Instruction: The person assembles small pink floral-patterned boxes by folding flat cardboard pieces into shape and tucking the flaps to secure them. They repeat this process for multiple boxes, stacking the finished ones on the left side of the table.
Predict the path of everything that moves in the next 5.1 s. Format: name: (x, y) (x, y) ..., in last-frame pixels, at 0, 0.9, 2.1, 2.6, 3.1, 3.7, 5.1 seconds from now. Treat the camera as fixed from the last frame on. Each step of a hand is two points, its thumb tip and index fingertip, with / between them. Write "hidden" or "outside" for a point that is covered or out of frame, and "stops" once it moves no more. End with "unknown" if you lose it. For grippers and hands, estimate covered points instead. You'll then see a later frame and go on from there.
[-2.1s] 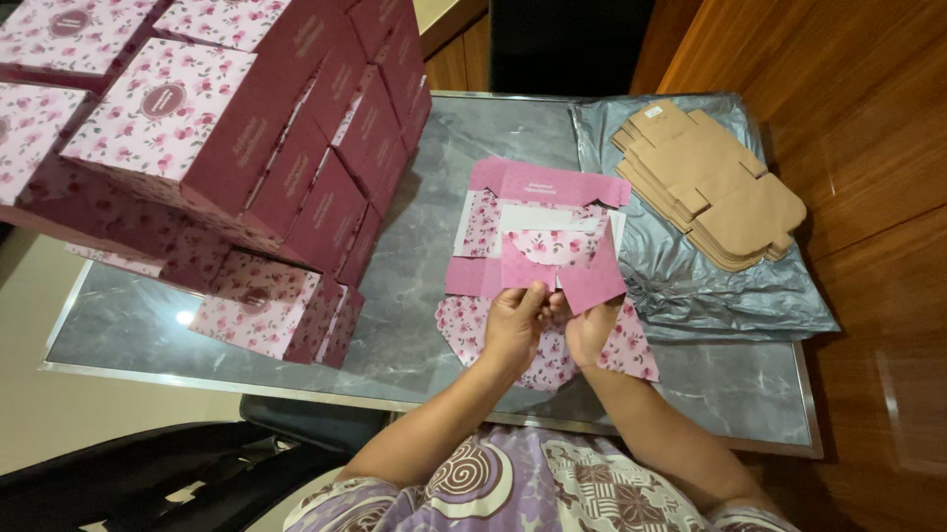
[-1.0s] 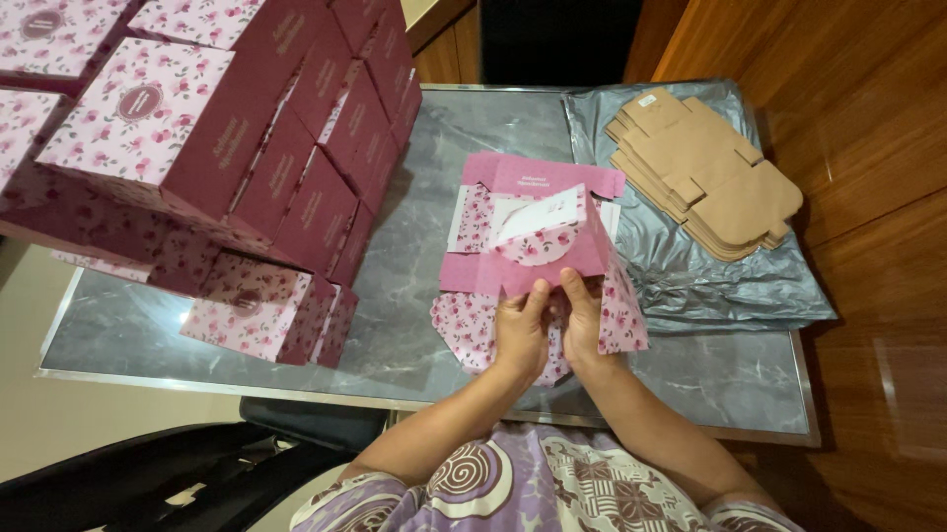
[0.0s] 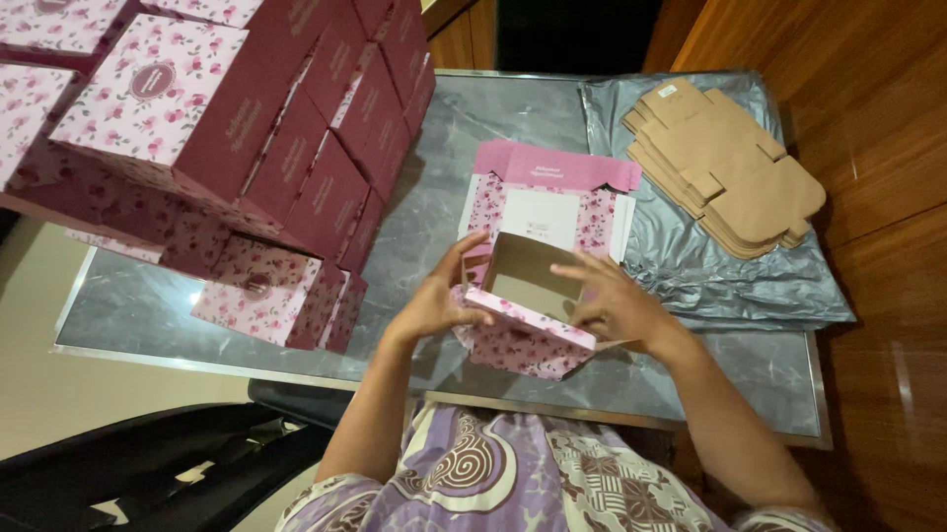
pink floral cardboard box: (530, 288) (539, 284) (548, 282) (550, 284) (568, 290) (543, 293) (540, 299)
left hand: (494, 327)/(480, 233) (493, 276)/(481, 251) (500, 274)/(500, 252) (503, 285)/(492, 251) (534, 315)/(503, 253) (500, 301)/(481, 257) (494, 307)/(475, 277)
right hand: (577, 328)/(564, 322) (581, 310)/(608, 254) (588, 298)/(607, 257) (588, 300)/(609, 255) (604, 303)/(628, 260) (580, 305)/(594, 261) (571, 300)/(592, 268)

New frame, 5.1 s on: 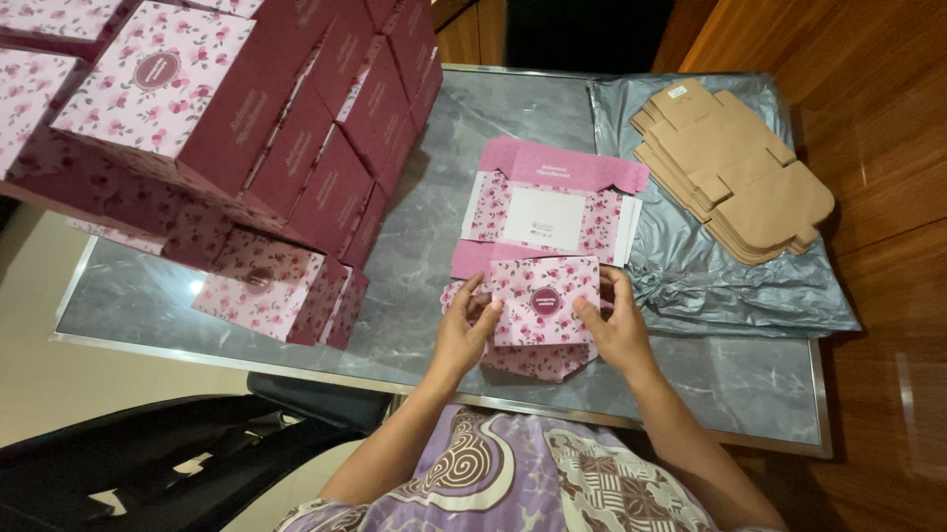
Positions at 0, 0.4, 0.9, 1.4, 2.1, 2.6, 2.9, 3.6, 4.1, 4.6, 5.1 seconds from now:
pink floral cardboard box: (545, 300) (548, 300) (542, 305) (495, 308) (457, 292) (227, 289) (239, 281) (241, 265) stops
left hand: (497, 307)/(480, 276) (502, 303)/(484, 271) (507, 306)/(483, 248) (460, 308)/(452, 266) (407, 348)/(370, 287) (167, 317)/(144, 284) (181, 316)/(148, 297) (250, 345)/(210, 327) (463, 345)/(456, 309) (498, 378)/(512, 297) (501, 370)/(516, 313)
right hand: (576, 301)/(598, 269) (581, 306)/(604, 266) (583, 314)/(596, 268) (538, 297)/(544, 262) (508, 273)/(506, 250) (339, 306)/(334, 243) (343, 304)/(330, 241) (451, 303)/(442, 259) (568, 328)/(571, 287) (557, 388)/(545, 325) (560, 374)/(550, 346)

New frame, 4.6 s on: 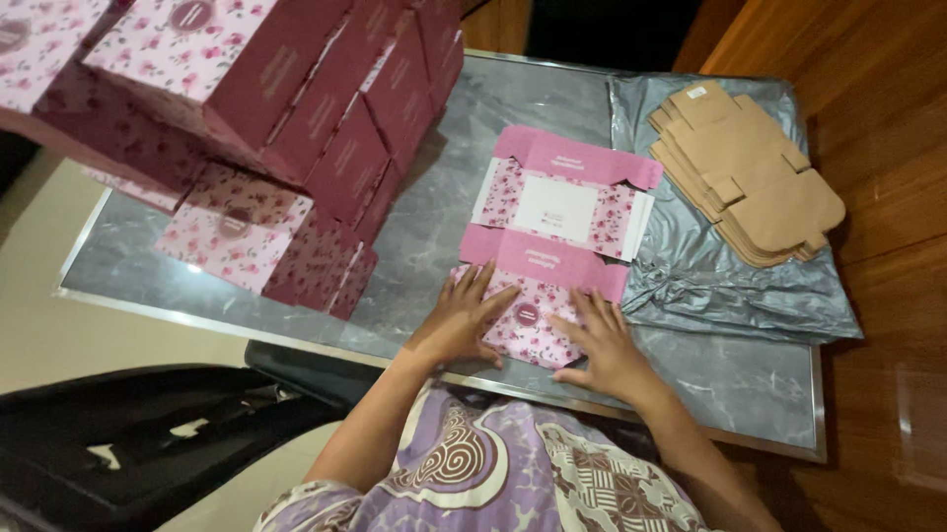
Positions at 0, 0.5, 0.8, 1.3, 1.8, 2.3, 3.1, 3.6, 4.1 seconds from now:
pink floral cardboard box: (547, 241) (545, 242) (545, 245) (552, 241) (552, 244) (584, 232) (565, 221) (643, 196) (738, 226)
left hand: (496, 367)/(516, 287) (500, 359)/(520, 303) (506, 351)/(520, 309) (516, 345)/(522, 310) (512, 351)/(522, 309) (503, 313)/(469, 245) (511, 195)/(539, 194) (584, 209)/(618, 152) (640, 335)/(663, 279)
right hand: (555, 381)/(548, 317) (560, 367)/(551, 338) (553, 361)/(547, 343) (557, 357)/(539, 332) (554, 357)/(539, 338) (675, 270)/(671, 267) (618, 296)/(600, 297) (637, 300)/(630, 284) (609, 359)/(664, 329)

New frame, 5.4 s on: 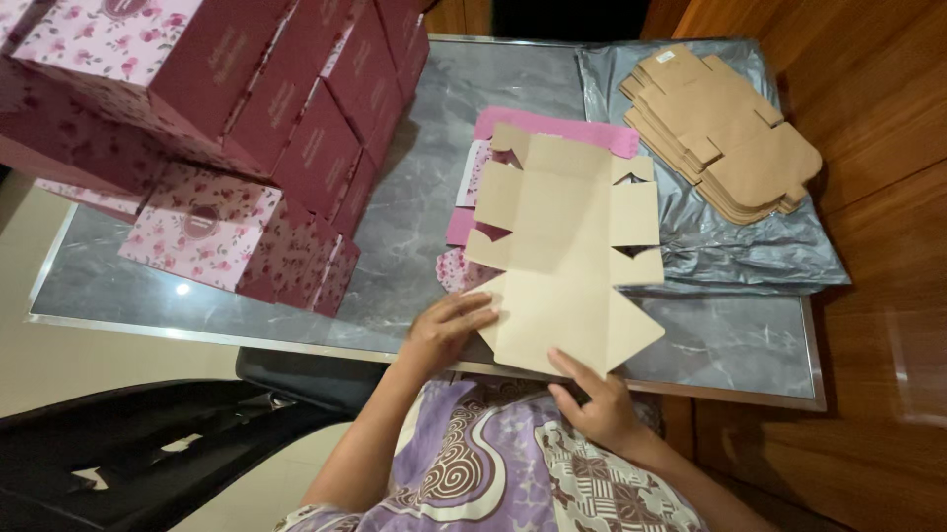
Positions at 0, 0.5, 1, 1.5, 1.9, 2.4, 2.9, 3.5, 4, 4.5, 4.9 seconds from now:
pink floral cardboard box: (562, 244) (571, 231) (555, 205) (552, 195) (554, 193) (552, 197) (546, 204) (547, 210) (547, 211) (523, 235) (520, 231)
left hand: (472, 323)/(493, 315) (489, 285)/(502, 276) (482, 288)/(496, 265) (518, 305)/(513, 294) (538, 285)/(515, 283) (510, 293)/(495, 283) (503, 298)/(484, 252) (538, 335)/(522, 272) (531, 335)/(515, 252) (489, 306)/(489, 247) (496, 292)/(464, 234)
right hand: (553, 389)/(554, 352) (579, 338)/(576, 315) (572, 316)/(568, 288) (572, 298)/(576, 291) (557, 287)/(580, 288) (582, 297)/(604, 294) (579, 305)/(633, 255) (544, 329)/(558, 277) (563, 314)/(571, 308) (594, 324)/(610, 228) (571, 288)/(570, 233)

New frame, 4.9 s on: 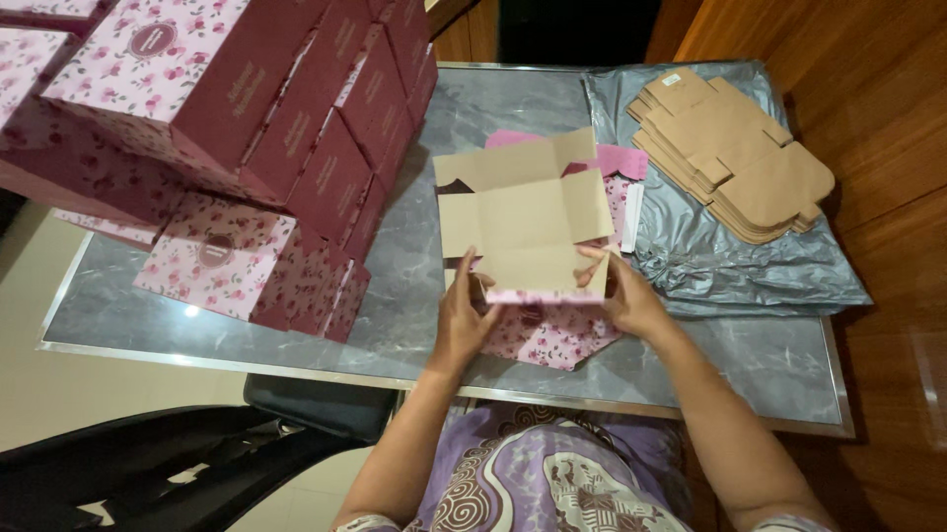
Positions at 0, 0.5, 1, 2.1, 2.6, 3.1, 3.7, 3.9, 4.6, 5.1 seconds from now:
pink floral cardboard box: (525, 244) (527, 245) (522, 241) (523, 264) (524, 267) (527, 263) (533, 266) (547, 262) stops
left hand: (502, 304)/(470, 247) (509, 300)/(436, 241) (509, 297)/(455, 239) (411, 309)/(403, 269) (495, 319)/(492, 268) (426, 256)/(433, 233) (479, 211)/(472, 188) (507, 203)/(511, 201) (517, 238)/(464, 175) (512, 228)/(495, 170)
right hand: (578, 300)/(576, 245) (576, 290)/(638, 223) (560, 284)/(612, 220) (630, 294)/(646, 258) (564, 332)/(560, 280) (603, 271)/(606, 260) (614, 235)/(633, 197) (596, 231)/(586, 216) (569, 233)/(574, 223) (567, 221)/(560, 204)

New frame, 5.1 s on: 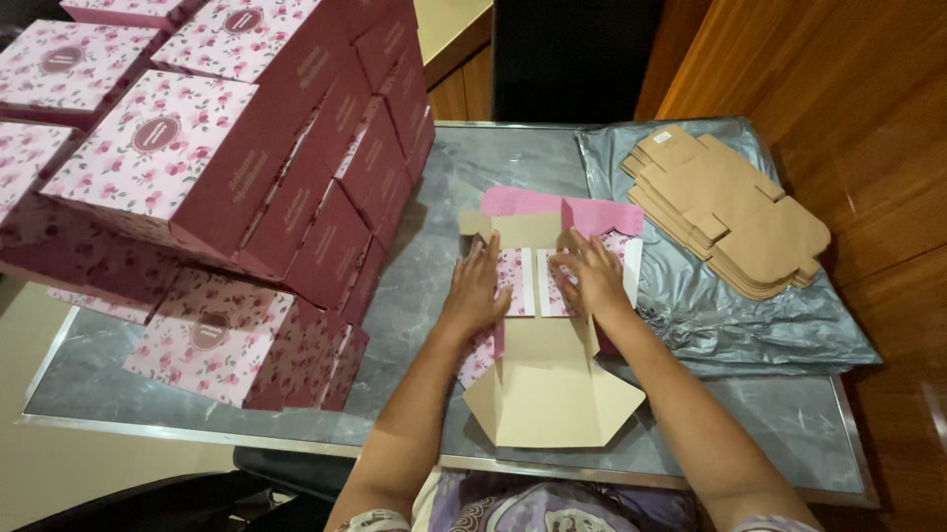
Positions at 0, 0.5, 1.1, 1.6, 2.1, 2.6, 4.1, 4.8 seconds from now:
pink floral cardboard box: (540, 325) (544, 328) (546, 331) (551, 327) (558, 330) (576, 276) (572, 248) (528, 235)
left hand: (509, 288)/(491, 233) (514, 283)/(479, 229) (510, 291)/(512, 249) (479, 257)/(477, 230) (457, 254)/(455, 228) (437, 246)/(445, 226) (541, 331)/(545, 320) (497, 303)/(538, 280)
right hand: (564, 278)/(556, 262) (561, 285)/(553, 258) (608, 252)/(609, 224) (627, 348)/(629, 311) (624, 348)/(632, 338) (654, 224)/(638, 211) (578, 297)/(569, 283) (539, 335)/(548, 312)

